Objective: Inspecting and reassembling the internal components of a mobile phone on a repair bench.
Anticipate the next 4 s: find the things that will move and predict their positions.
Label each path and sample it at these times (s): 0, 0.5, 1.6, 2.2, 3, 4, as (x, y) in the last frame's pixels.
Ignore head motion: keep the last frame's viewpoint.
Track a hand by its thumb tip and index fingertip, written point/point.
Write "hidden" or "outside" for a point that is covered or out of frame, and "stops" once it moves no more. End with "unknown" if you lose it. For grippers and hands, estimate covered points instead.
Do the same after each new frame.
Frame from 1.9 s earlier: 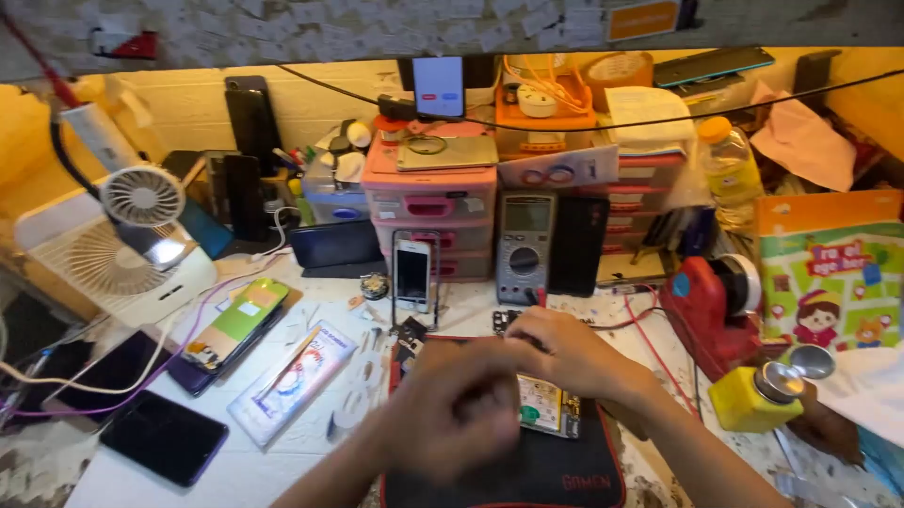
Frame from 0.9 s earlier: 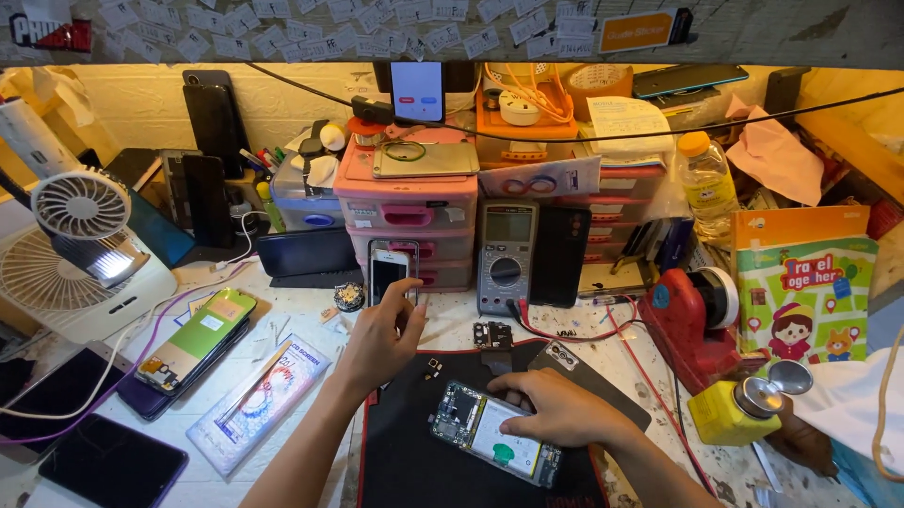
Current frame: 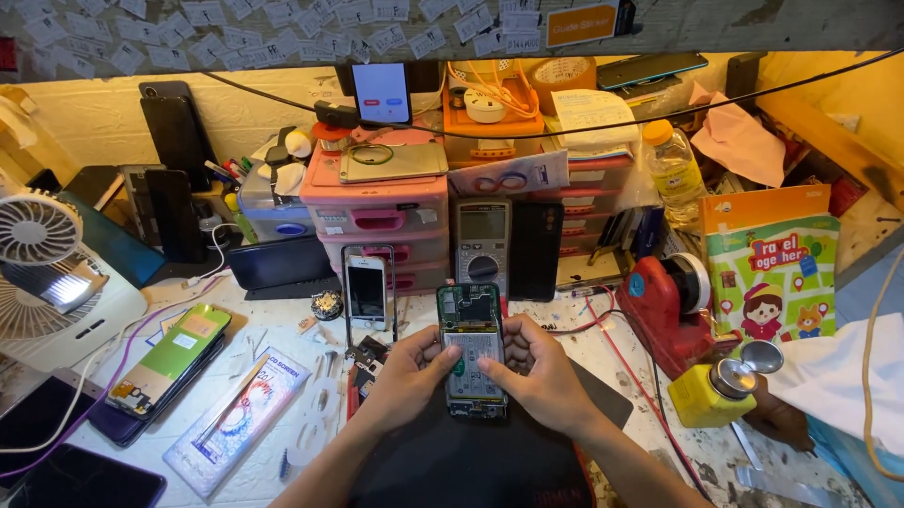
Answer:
opened phone with exposed battery and circuit board: (473, 351) (474, 356) (447, 371) (443, 373) (446, 371) (460, 348)
left hand: (456, 352)/(472, 335) (459, 355)/(476, 339) (425, 326)/(448, 328) (432, 329)/(445, 333) (431, 332)/(447, 326) (444, 332)/(454, 331)
right hand: (480, 365)/(485, 339) (500, 342)/(492, 347) (460, 380)/(459, 362) (455, 383)/(454, 366) (459, 379)/(457, 358) (472, 353)/(468, 339)

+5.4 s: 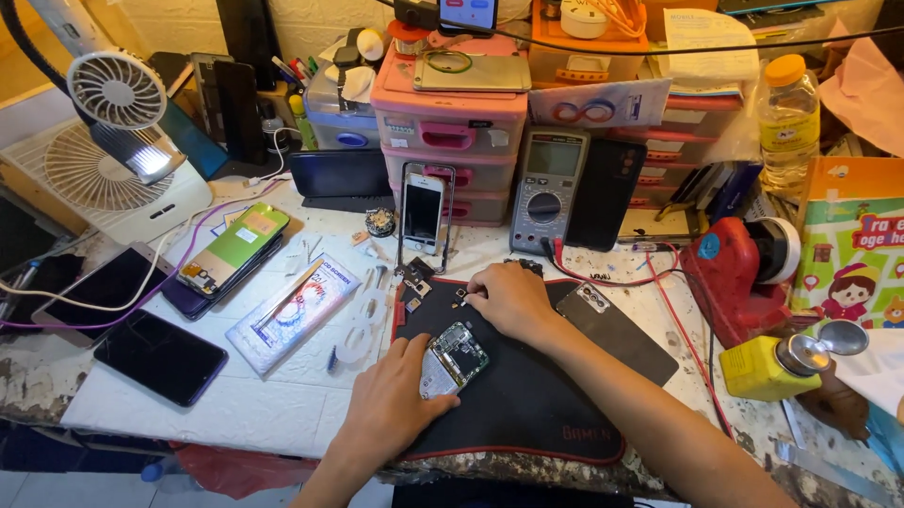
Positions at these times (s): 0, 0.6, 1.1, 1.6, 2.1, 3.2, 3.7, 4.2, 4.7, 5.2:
opened phone with exposed battery and circuit board: (442, 370) (440, 367) (454, 334) (477, 336) (480, 338) (474, 339) (483, 324) (501, 318) (500, 321) (492, 320)
small black camera module: (463, 292) (468, 292) (483, 285) (493, 292) (492, 288) hidden hidden hidden hidden hidden
left hand: (457, 400)/(427, 337) (456, 402)/(425, 347) (472, 338)/(444, 305) (489, 326)/(478, 311) (467, 297)/(475, 329) (468, 282)/(464, 326) (482, 264)/(478, 304) (492, 260)/(485, 312) (476, 287)/(479, 311) (489, 294)/(496, 293)
right hand: (467, 296)/(470, 298) (473, 296)/(470, 303) (501, 290)/(492, 288) (490, 295)/(494, 294) (482, 296)/(488, 293) (479, 291)/(488, 285) (498, 273)/(497, 253) (505, 282)/(499, 262) (501, 302)/(497, 264) (500, 300)/(498, 280)

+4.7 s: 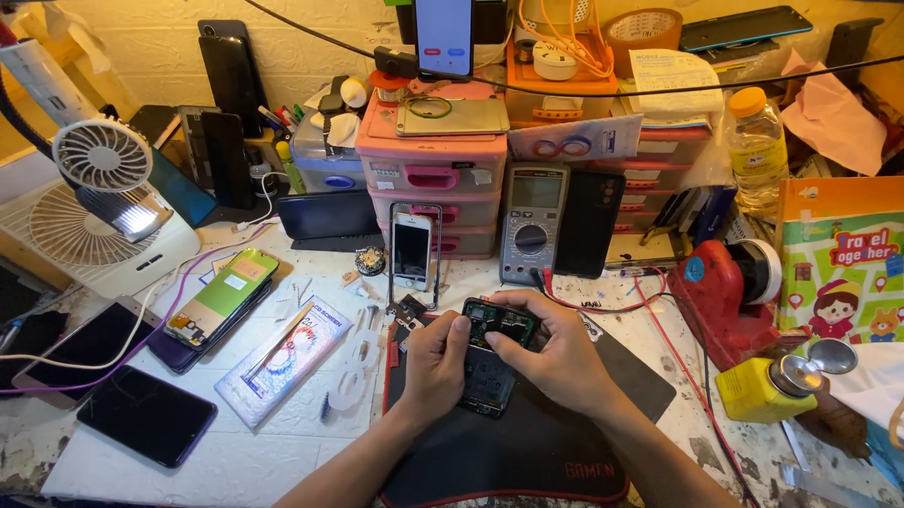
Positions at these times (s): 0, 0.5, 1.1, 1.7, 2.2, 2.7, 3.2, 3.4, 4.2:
opened phone with exposed battery and circuit board: (493, 358) (485, 357) (486, 353) (472, 364) (482, 363) (479, 362) (481, 364) (503, 359) (530, 322)
left hand: (467, 325)/(471, 349) (480, 331)/(487, 329) (479, 323)/(478, 336) (469, 329)/(476, 328) (472, 325)/(486, 326) (468, 321)/(481, 323) (472, 316)/(484, 325) (469, 319)/(487, 328) (462, 302)/(485, 316)
right hand: (492, 339)/(486, 301) (491, 337)/(488, 316) (493, 336)/(496, 313) (474, 343)/(475, 320) (483, 334)/(480, 317) (479, 333)/(478, 321) (484, 329)/(481, 314) (509, 308)/(504, 298) (533, 293)/(528, 292)

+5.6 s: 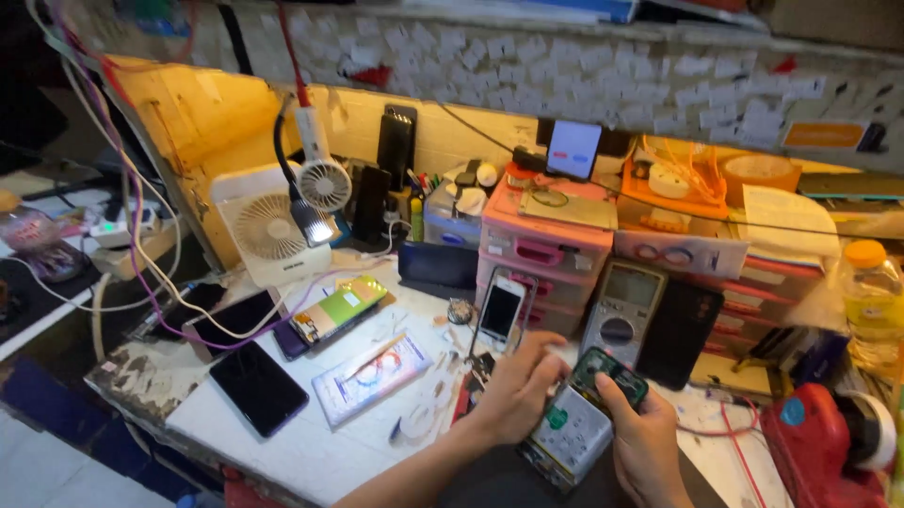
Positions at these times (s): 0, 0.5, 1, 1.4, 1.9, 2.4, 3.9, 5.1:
opened phone with exposed battery and circuit board: (582, 421) (598, 386) (572, 385) (563, 377) (526, 348) (560, 382) (502, 330) (557, 397)
tiny phone part with metal connector: hidden hidden hidden hidden hidden hidden (522, 406) (577, 337)
left hand: (553, 358)/(565, 347) (587, 382)/(583, 388) (562, 371)/(567, 370) (555, 363)/(550, 367) (518, 323)/(522, 330) (560, 363)/(564, 362) (499, 313)/(504, 310) (566, 385)/(568, 359)
right hand: (604, 377)/(598, 378) (608, 364)/(612, 349) (583, 343)/(586, 338) (578, 338)/(580, 327) (606, 355)/(601, 344) (587, 351)/(590, 323) (530, 409)/(532, 404) (578, 345)/(577, 353)

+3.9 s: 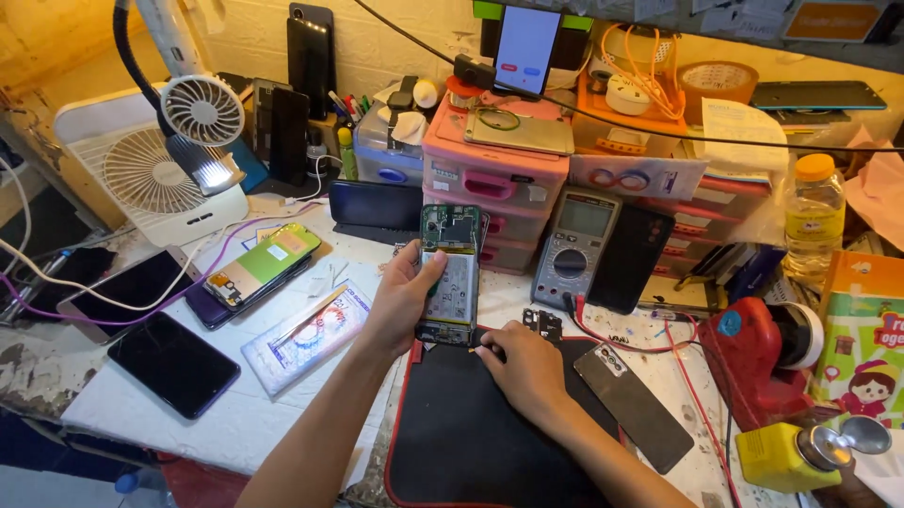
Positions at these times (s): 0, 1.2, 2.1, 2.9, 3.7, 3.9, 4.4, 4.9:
opened phone with exposed battery and circuit board: (449, 275) (511, 341) (512, 362) (505, 368) (508, 368) stops
tiny phone part with metal connector: (475, 349) (530, 276) (532, 293) (518, 305) hidden hidden hidden hidden
left hand: (444, 257)/(449, 252) (519, 328)/(521, 300) (521, 332)/(523, 321) (523, 323)/(511, 334) (525, 322)/(518, 330) (507, 308)/(511, 336) stops
right hand: (483, 351)/(484, 345) (531, 284)/(530, 293) (529, 300)/(528, 294) (524, 314)/(516, 306) (523, 313)/(517, 303) (520, 314)/(515, 302) (521, 316)/(513, 304) (516, 321)/(512, 306)

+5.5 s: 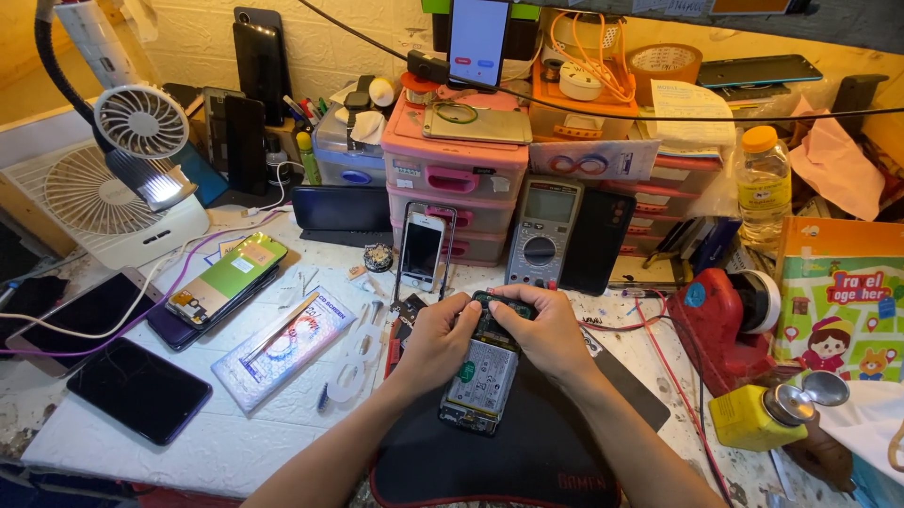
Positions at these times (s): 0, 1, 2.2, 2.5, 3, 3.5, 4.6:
opened phone with exposed battery and circuit board: (484, 365) (488, 363) (489, 368) (493, 363) (494, 359) (493, 361) (476, 308)
left hand: (479, 300)/(489, 330) (480, 304)/(485, 333) (482, 303)/(489, 338) (480, 299)/(488, 335) (482, 298)/(492, 333) (478, 298)/(490, 331) (443, 272)/(461, 265)

